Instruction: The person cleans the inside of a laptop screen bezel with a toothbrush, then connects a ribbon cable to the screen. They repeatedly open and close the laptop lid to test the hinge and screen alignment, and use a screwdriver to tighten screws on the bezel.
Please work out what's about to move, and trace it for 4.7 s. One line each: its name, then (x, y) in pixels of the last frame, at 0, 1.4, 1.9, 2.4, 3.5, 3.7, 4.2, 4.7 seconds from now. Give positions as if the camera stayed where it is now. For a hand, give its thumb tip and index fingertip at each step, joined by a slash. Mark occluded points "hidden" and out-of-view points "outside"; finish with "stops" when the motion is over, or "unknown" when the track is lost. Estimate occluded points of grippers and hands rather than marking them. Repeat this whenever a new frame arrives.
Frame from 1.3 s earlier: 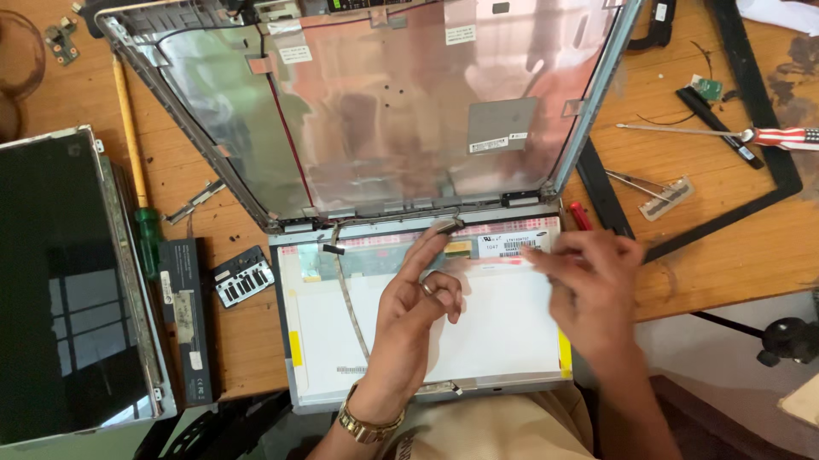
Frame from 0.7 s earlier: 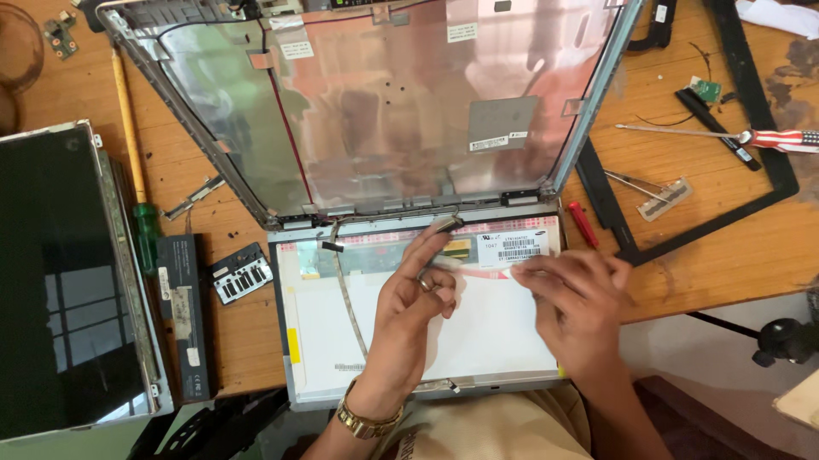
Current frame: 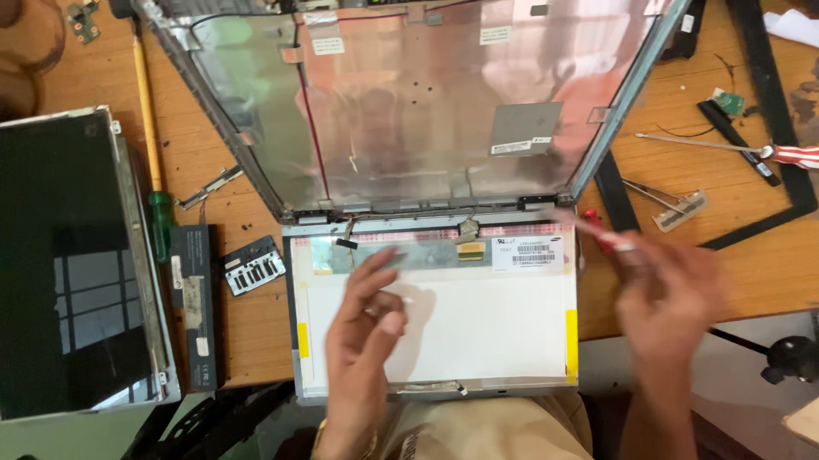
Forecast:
pink and white toothbrush: (617, 241) (563, 302) (582, 274) (666, 196) (677, 170) stops
left hand: (400, 322)/(398, 275) (306, 311)/(286, 308) (294, 304)/(278, 318) (417, 280)/(401, 275) (452, 245)/(454, 242) stops
right hand: (640, 253)/(636, 238) (552, 303)/(571, 286) (570, 283)/(592, 288) (677, 228)/(678, 211) (471, 247)/(477, 238) stops

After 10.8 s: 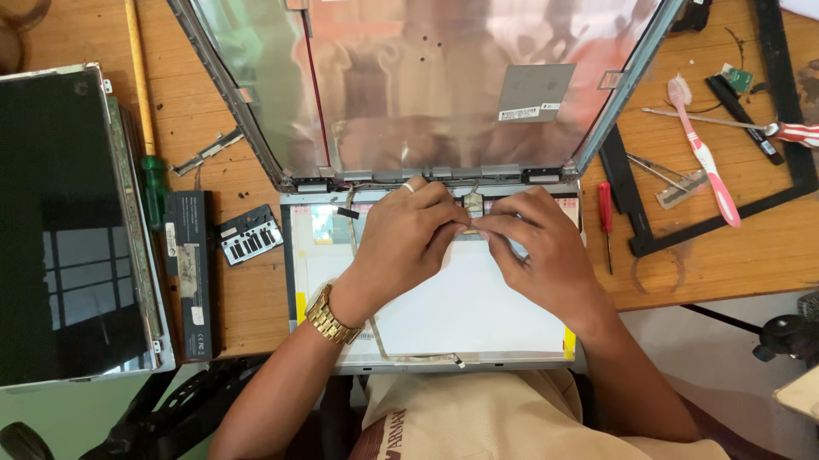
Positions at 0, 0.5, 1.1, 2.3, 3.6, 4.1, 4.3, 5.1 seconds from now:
white-backed LCD panel with yellow tape: (434, 282) (434, 282) (434, 282) (434, 282) (441, 277) (441, 279) (448, 282) (434, 80)
left hand: (459, 226)/(464, 222) (463, 238)/(463, 226) (461, 235)/(468, 230) (472, 290)/(468, 235) (333, 319)/(305, 286) (258, 316)/(272, 280) (192, 319)/(229, 274) (218, 87)/(214, 91)
right hand: (486, 233)/(478, 221) (485, 229)/(483, 223) (485, 231)/(479, 225) (483, 280)/(481, 249) (569, 305)/(587, 251) (597, 284)/(589, 252) (610, 274)/(613, 240) (632, 96)/(640, 84)

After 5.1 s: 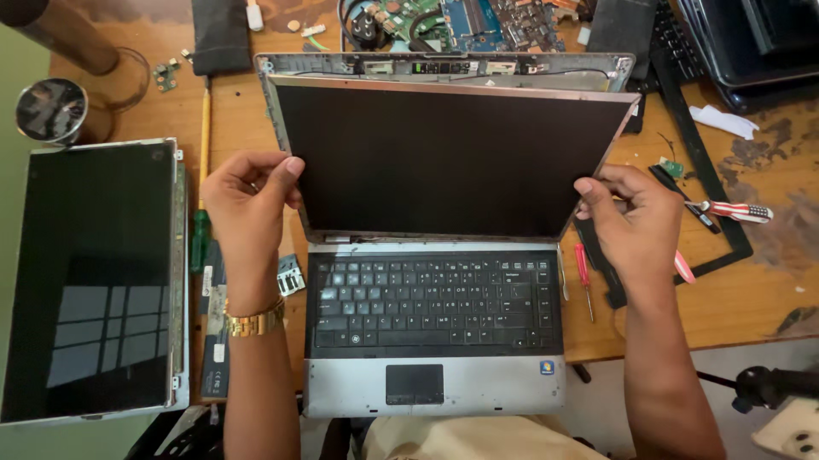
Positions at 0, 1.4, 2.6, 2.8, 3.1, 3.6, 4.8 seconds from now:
white-backed LCD panel with yellow tape: (443, 166) (443, 174) (448, 173) (448, 174) (446, 177) stops
left hand: (297, 159)/(293, 162) (302, 165)/(300, 169) (307, 164)/(305, 170) (307, 164)/(305, 172) (307, 165)/(305, 173) (306, 174)/(304, 180) (312, 173)/(310, 180)
right hand: (581, 183)/(586, 177) (378, 227)/(340, 181) (597, 190)/(619, 160) (583, 200)/(602, 165) (586, 207)/(599, 169) (574, 213)/(598, 183) (485, 317)/(516, 252)

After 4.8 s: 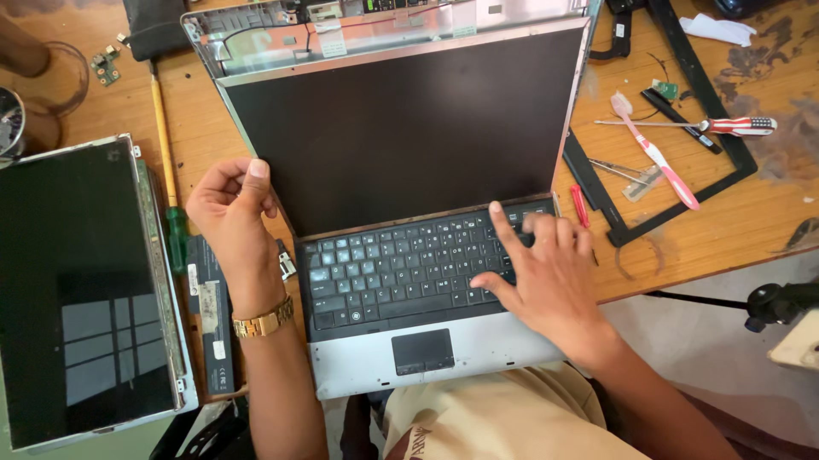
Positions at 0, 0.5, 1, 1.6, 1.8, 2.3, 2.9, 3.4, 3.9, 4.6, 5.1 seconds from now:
thin metal pry tool: (557, 204) (557, 204) (557, 204) (598, 186) (631, 198) (558, 226) (543, 226) stops
right hand: (473, 280)/(495, 207) (475, 280)/(495, 209) (593, 213)/(608, 212) (601, 194)/(611, 180) (638, 221)/(635, 196) (553, 225)/(554, 219) (542, 227)/(552, 222) (534, 228)/(542, 223) (538, 223)/(544, 219) stops

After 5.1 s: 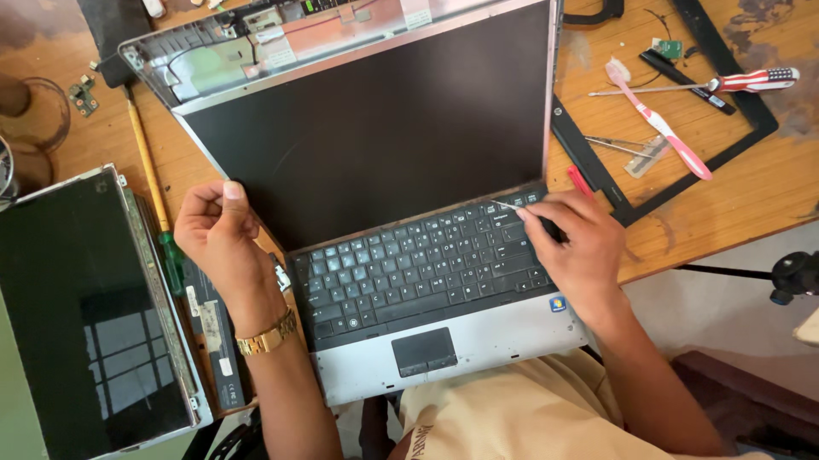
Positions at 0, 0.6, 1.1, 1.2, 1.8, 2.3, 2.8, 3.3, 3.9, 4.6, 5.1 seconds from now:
white-backed LCD panel with yellow tape: (384, 137) (385, 137) (380, 139) (379, 139) (383, 144) (380, 142) (383, 151) (411, 254) (423, 293) stops
thin metal pry tool: (534, 216) (535, 211) (526, 209) (525, 209) (557, 196) (599, 102) stops
left hand: (234, 180)/(234, 193) (234, 182)/(236, 192) (233, 181)/(235, 194) (233, 182)/(234, 193) (236, 184)/(238, 194) (230, 187)/(233, 195) (213, 194)/(214, 198) (223, 292)/(218, 276) (272, 341)/(280, 318) (312, 297)/(268, 275) (302, 298)/(268, 282)
right hand: (525, 214)/(533, 206) (531, 210)/(541, 204) (522, 212)/(529, 204) (522, 213)/(530, 205) (562, 194)/(566, 189) (596, 153)/(599, 132) (531, 155)/(542, 126) (562, 222)/(569, 199) (556, 235)/(558, 232) (566, 233)/(543, 214) (568, 231)/(563, 217)

